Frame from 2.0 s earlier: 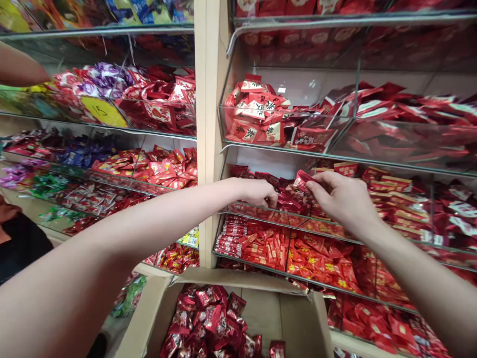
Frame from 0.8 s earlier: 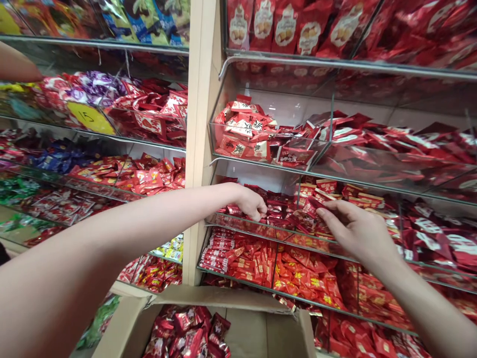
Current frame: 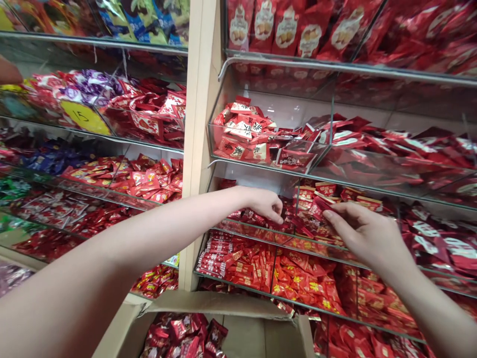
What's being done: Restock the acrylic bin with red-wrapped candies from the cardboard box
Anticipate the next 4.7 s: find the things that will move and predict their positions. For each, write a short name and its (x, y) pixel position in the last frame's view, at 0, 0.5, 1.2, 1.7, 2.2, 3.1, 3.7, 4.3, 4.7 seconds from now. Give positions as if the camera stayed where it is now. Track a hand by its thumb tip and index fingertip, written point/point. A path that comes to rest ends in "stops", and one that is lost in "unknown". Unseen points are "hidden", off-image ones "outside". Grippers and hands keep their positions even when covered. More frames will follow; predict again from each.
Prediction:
dark red wrapped candy: (322, 206) (322, 207) (258, 191) (265, 190) (256, 197) hidden hidden hidden hidden
left hand: (279, 222)/(274, 218) (275, 223)/(276, 219) (236, 214)/(237, 212) (242, 210)/(244, 208) (238, 211)/(247, 206) (246, 206)/(249, 198) (250, 210)/(254, 210) (246, 218)/(247, 217) unknown
right hand: (326, 214)/(326, 212) (327, 217)/(327, 213) (263, 189)/(262, 192) (269, 187)/(267, 189) (256, 202)/(256, 200) (254, 212)/(253, 203) (273, 210)/(271, 211) (263, 222)/(263, 222) (251, 220)/(252, 220)

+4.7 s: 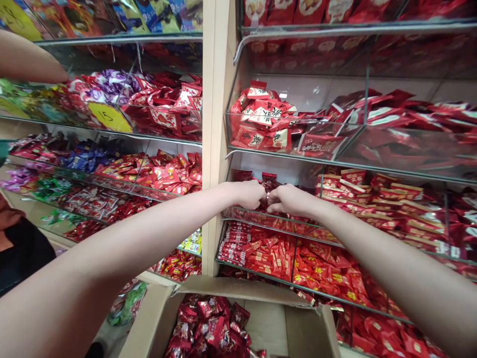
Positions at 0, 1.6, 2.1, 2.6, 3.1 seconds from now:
dark red wrapped candy: hidden hidden hidden (256, 344) (247, 300)
right hand: (270, 210)/(271, 210) (284, 207)/(281, 208) unknown

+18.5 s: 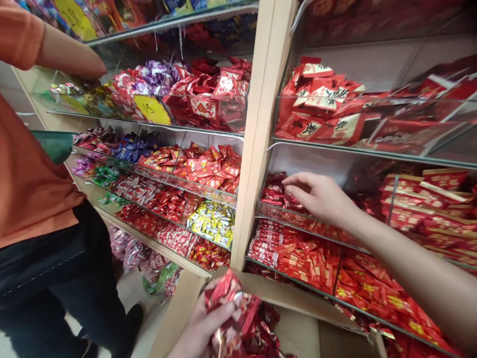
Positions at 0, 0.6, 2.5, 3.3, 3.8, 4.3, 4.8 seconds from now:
handful of red wrapped candies: (232, 308) (253, 269) (214, 295) (253, 267) (226, 270) (220, 304) hidden
dark red wrapped candy: hidden hidden hidden hidden (291, 167) (277, 176) (276, 173)
left hand: (236, 294)/(233, 272) (268, 274)/(258, 254) (218, 274)/(222, 268) (271, 269)/(262, 250) (246, 268)/(241, 254) (237, 300)/(233, 287) unknown
right hand: (287, 194)/(280, 192) (281, 274)/(286, 280) (283, 188)/(285, 192) (273, 281)/(277, 292) (290, 175)/(293, 181) (273, 184)/(285, 187) (277, 208)/(280, 214)

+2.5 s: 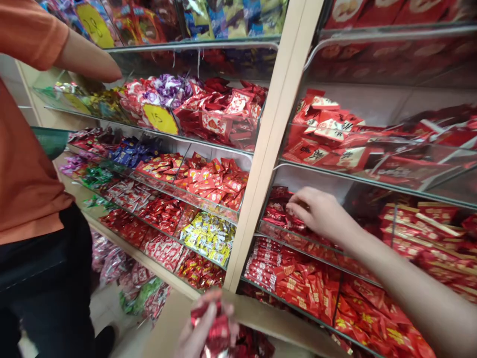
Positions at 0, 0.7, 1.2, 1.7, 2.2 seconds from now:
handful of red wrapped candies: (213, 326) (259, 296) (229, 297) (219, 337) hidden
dark red wrapped candy: hidden hidden (299, 189) (282, 195) (285, 194)
left hand: (219, 300)/(221, 292) (279, 300)/(268, 276) (251, 297)/(245, 278) (239, 334)/(233, 316) unknown
right hand: (290, 209)/(291, 213) (281, 313)/(284, 326) (298, 197)/(299, 202) (277, 202)/(289, 206) (285, 231)/(287, 237)

